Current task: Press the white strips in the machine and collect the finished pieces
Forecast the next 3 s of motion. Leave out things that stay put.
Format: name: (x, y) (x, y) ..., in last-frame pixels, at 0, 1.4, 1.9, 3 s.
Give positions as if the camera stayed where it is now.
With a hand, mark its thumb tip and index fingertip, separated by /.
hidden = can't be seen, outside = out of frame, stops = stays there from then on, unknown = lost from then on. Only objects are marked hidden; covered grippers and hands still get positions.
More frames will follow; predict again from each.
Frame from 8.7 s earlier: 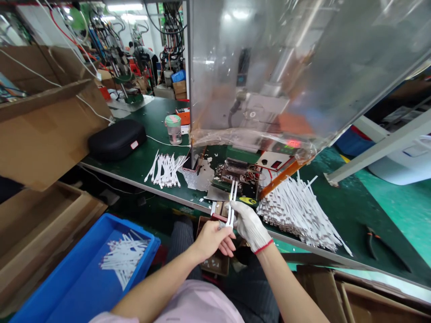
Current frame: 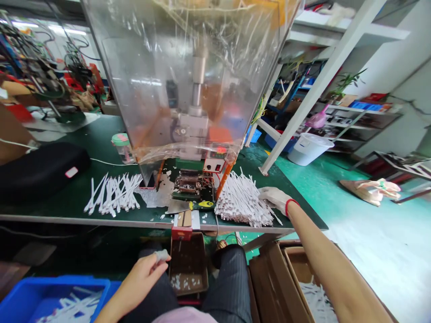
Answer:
pair of white strips: hidden (206, 214) (189, 210) (188, 211)
left hand: (168, 263)/(172, 260) (204, 243)/(205, 254) (193, 230)/(197, 243) (193, 227)/(198, 241)

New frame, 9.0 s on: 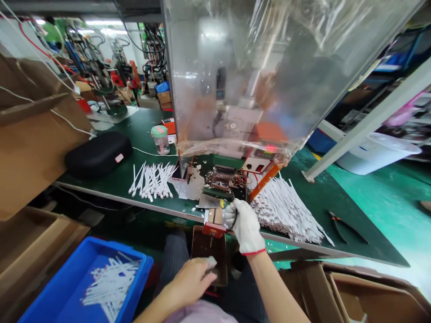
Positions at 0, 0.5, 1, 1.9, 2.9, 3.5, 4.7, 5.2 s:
black cable: (233, 222) (226, 214) (223, 217) (224, 215) (224, 216) (224, 213) hidden hidden
left hand: (213, 273)/(214, 275) (185, 213)/(190, 213) (180, 197)/(182, 197) (180, 197)/(181, 196) (180, 197)/(181, 196) (180, 197)/(181, 197) (181, 197)/(177, 206) (181, 198)/(179, 203)
right hand: (233, 198)/(235, 210) (224, 191)/(225, 199) (225, 196)/(224, 200) (223, 191)/(225, 197) (223, 191)/(225, 200) (222, 193)/(224, 202) unknown

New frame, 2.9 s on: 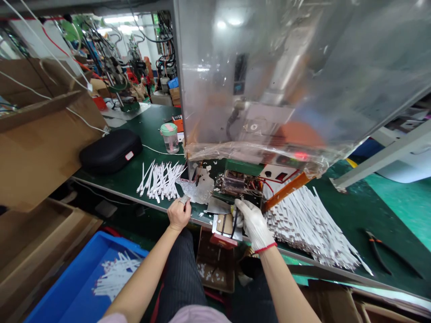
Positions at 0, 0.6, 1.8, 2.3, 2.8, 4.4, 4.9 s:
pair of white strips: hidden hidden hidden hidden hidden (252, 250) (189, 233)
left hand: (187, 200)/(189, 199) (187, 200)/(189, 200) (188, 201)/(184, 209) (188, 202)/(186, 206) (189, 201)/(185, 210) (240, 292)/(238, 312) (192, 270)/(199, 272)

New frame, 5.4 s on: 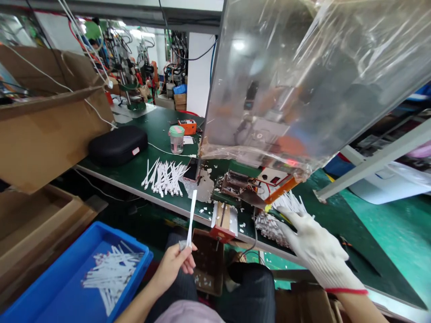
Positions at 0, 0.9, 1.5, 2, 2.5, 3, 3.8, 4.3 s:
pair of white strips: (191, 220) (193, 221) (202, 221) (240, 218) (237, 216) (235, 216) stops
scraper with yellow-black handle: (268, 208) (258, 201) (226, 207) (232, 210) stops
left hand: (192, 245)/(195, 250) (192, 246)/(196, 252) (202, 249)/(206, 255) (239, 249)/(237, 255) (238, 244)/(231, 250) (242, 245)/(236, 251) (240, 238)/(236, 251) (240, 238)/(237, 251)
right hand: (279, 219)/(276, 209) (271, 207)/(263, 196) (237, 217)/(233, 207) (235, 224)/(231, 234) (232, 218)/(233, 228) (232, 219)/(233, 229) (231, 216)/(232, 222) (231, 217)/(232, 222)

